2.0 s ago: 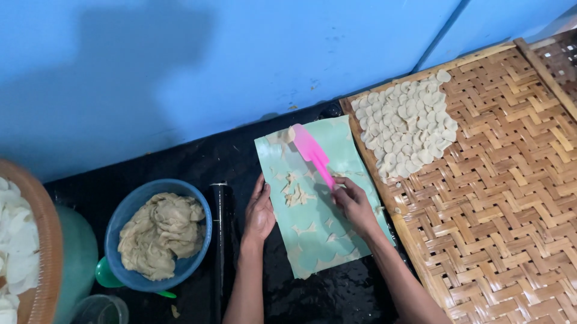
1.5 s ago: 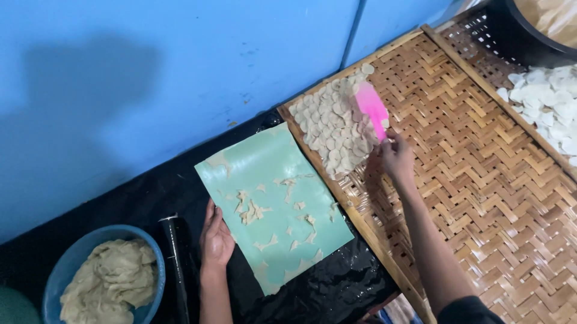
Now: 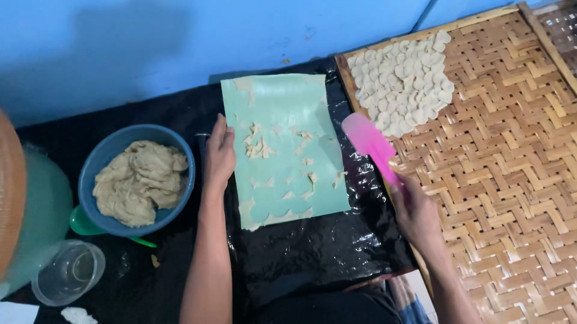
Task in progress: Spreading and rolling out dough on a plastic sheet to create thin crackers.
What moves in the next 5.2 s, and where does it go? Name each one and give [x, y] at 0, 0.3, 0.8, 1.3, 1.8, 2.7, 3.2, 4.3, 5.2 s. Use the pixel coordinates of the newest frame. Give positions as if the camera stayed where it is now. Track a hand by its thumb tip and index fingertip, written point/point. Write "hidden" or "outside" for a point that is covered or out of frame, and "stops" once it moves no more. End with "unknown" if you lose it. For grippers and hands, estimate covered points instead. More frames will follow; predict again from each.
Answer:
pink spatula: [377, 150] [376, 183] [371, 179] [311, 223] [300, 187] [326, 217] [293, 222] [260, 172] [306, 201]
green plastic sheet: [284, 149] [291, 139] [288, 148] [288, 142] [290, 146] [284, 144] [287, 144] [290, 147] [290, 152]
clump of dough scraps: [258, 145] [258, 145] [258, 145] [258, 145] [258, 145] [258, 145] [258, 145] [248, 152] [243, 135]
left hand: [229, 129]/[220, 114] [246, 206]/[229, 192] [249, 232]/[244, 223] [239, 229]/[246, 219] [236, 225]/[252, 218] [227, 226]/[245, 219] [223, 223]/[254, 221] [253, 225]/[262, 226] [251, 223]/[260, 225]
right hand: [396, 185]/[400, 172] [391, 226]/[393, 204] [386, 220]/[387, 200] [332, 264]/[330, 238] [341, 226]/[329, 197] [366, 228]/[349, 206] [335, 226]/[319, 210] [294, 207]/[284, 179] [341, 240]/[331, 208]

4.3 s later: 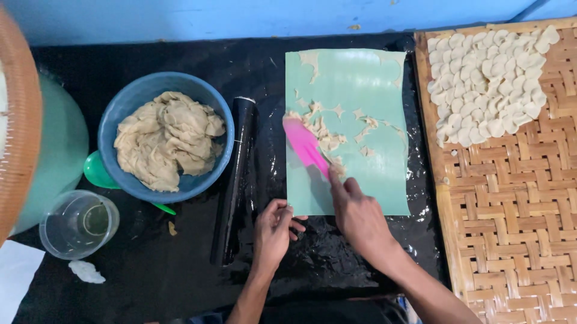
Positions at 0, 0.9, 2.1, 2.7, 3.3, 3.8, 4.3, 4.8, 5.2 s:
pink spatula: [311, 153] [354, 194] [411, 206] [398, 147] [391, 114] [381, 130] [360, 116] [363, 113] [370, 134]
green plastic sheet: [346, 132] [344, 137] [335, 157] [337, 159] [337, 161] [337, 159] [340, 163] [348, 197] [346, 193]
clump of dough scraps: [323, 131] [369, 115] [369, 115] [369, 115] [369, 115] [369, 115] [369, 115] [369, 115] [360, 142]
left hand: [290, 206]/[297, 208] [287, 203]/[295, 207] [283, 210]/[284, 206] [281, 211]/[281, 207] [280, 211]/[282, 208] [280, 210]/[281, 206] [282, 213]/[283, 209] [277, 227]/[281, 223] [278, 226]/[282, 223]
right hand: [341, 198]/[337, 166] [385, 244]/[382, 208] [433, 262]/[436, 226] [416, 190]/[417, 166] [411, 158]/[414, 131] [423, 185]/[417, 153] [402, 138]/[399, 126] [396, 131]/[401, 132] [413, 148]/[414, 142]

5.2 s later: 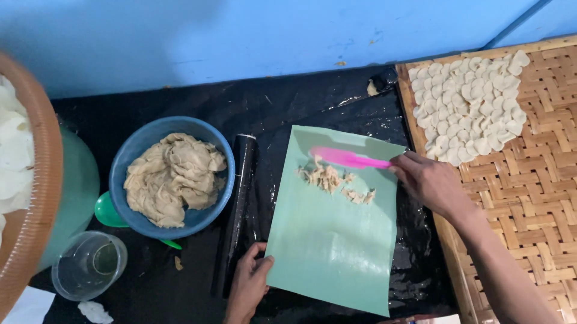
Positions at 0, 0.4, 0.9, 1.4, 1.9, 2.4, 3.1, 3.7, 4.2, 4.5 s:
pink spatula: [352, 159] [341, 183] [393, 202] [342, 209] [350, 193] [430, 161] [417, 165] stops
green plastic sheet: [335, 218] [339, 213] [337, 210] [325, 195] [324, 199] [309, 198] stops
black rolling pin: [234, 214] [234, 214] [234, 214] [234, 214] [234, 214] [238, 205] [295, 204] [305, 187] [309, 179] [307, 202]
clump of dough scraps: [325, 177] [340, 192] [345, 199] [317, 205] [296, 180] stops
left hand: [272, 256]/[276, 252] [275, 251]/[278, 246] [274, 251]/[278, 249] [270, 249]/[274, 244] [270, 252]/[272, 247] [246, 241]/[219, 218] [276, 218]/[285, 191] [296, 185]/[283, 159] [291, 194]/[277, 167] [289, 219]/[282, 193]
right hand: [390, 171]/[392, 165] [380, 184]/[374, 175] [423, 235]/[424, 234] [394, 262]/[369, 228] [392, 236]/[386, 210] [441, 214]/[449, 189] [348, 195]/[347, 171] [325, 168]/[325, 141] [338, 125]/[341, 108] [335, 185]/[339, 163]

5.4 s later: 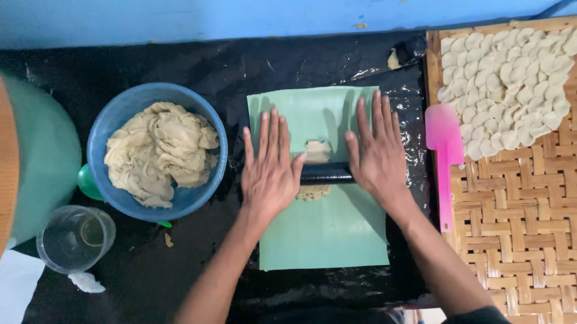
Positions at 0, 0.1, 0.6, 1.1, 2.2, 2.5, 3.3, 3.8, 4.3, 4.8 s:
green plastic sheet: [319, 178] [319, 178] [319, 178] [319, 178] [319, 178] [319, 178] [319, 178] [323, 208] [330, 213] [330, 213]
black rolling pin: [323, 174] [323, 182] [321, 166] [324, 146] [325, 162] [326, 177] [324, 181] [327, 187] [334, 184] [329, 143]
left hand: [302, 151]/[278, 114] [305, 179]/[281, 141] [293, 180]/[299, 153] [305, 135]/[288, 105] [309, 169]/[292, 133] [306, 194]/[295, 159] [291, 208]/[293, 175] [289, 206]/[292, 178] [310, 190]/[295, 154] [305, 89]/[278, 59]
right hand: [349, 133]/[364, 99] [352, 158]/[368, 121] [351, 152]/[363, 124] [351, 109]/[362, 76] [355, 159]/[369, 125] [356, 183]/[369, 150] [354, 203]/[372, 169] [356, 295]/[327, 270] [346, 190]/[358, 154] [351, 89]/[366, 56]

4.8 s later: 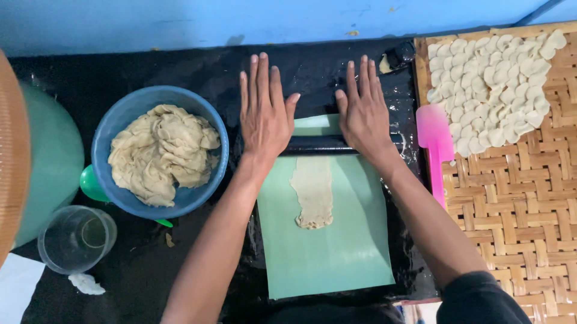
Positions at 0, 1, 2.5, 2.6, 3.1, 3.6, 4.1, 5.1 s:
green plastic sheet: [323, 205] [323, 205] [323, 205] [323, 205] [323, 205] [323, 205] [326, 195] [318, 148]
black rolling pin: [321, 145] [318, 108] [318, 162] [317, 150] [316, 162] [316, 119] [316, 130] [321, 155]
clump of dough scraps: [313, 187] [318, 189] [313, 133] stops
left hand: [296, 94]/[271, 67] [292, 145]/[277, 120] [306, 165]/[288, 132] [305, 144]/[287, 113] [305, 169]/[287, 136] [296, 76]/[266, 47] [302, 151]/[294, 127] [315, 198]/[289, 157]
right hand: [339, 93]/[352, 62] [320, 157]/[317, 146] [342, 155]/[356, 121] [341, 136]/[353, 104] [340, 162]/[357, 128] [335, 72]/[345, 48] [323, 104]/[326, 96] [346, 169]/[360, 133]

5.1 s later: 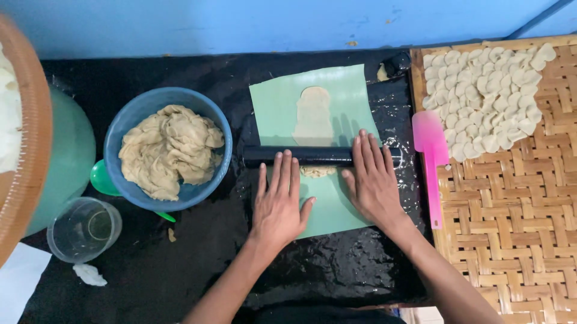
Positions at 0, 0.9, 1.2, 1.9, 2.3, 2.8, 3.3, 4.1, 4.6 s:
black rolling pin: [322, 157] [323, 162] [323, 173] [327, 184] [324, 169] [324, 163] [325, 183] [320, 172] [321, 206]
left hand: [315, 197]/[291, 157] [298, 180]/[298, 152] [305, 199]/[296, 164] [294, 198]/[293, 172] [306, 173]/[287, 140] [301, 152]/[285, 122] [303, 195]/[289, 161] [301, 170]/[285, 140] [283, 224]/[289, 194]
right hand: [345, 171]/[360, 136] [345, 144]/[350, 119] [348, 176]/[362, 144] [349, 201]/[358, 174] [347, 166]/[354, 134] [352, 150]/[364, 120] [354, 193]/[368, 163] [357, 166]/[373, 139] [359, 230]/[375, 199]

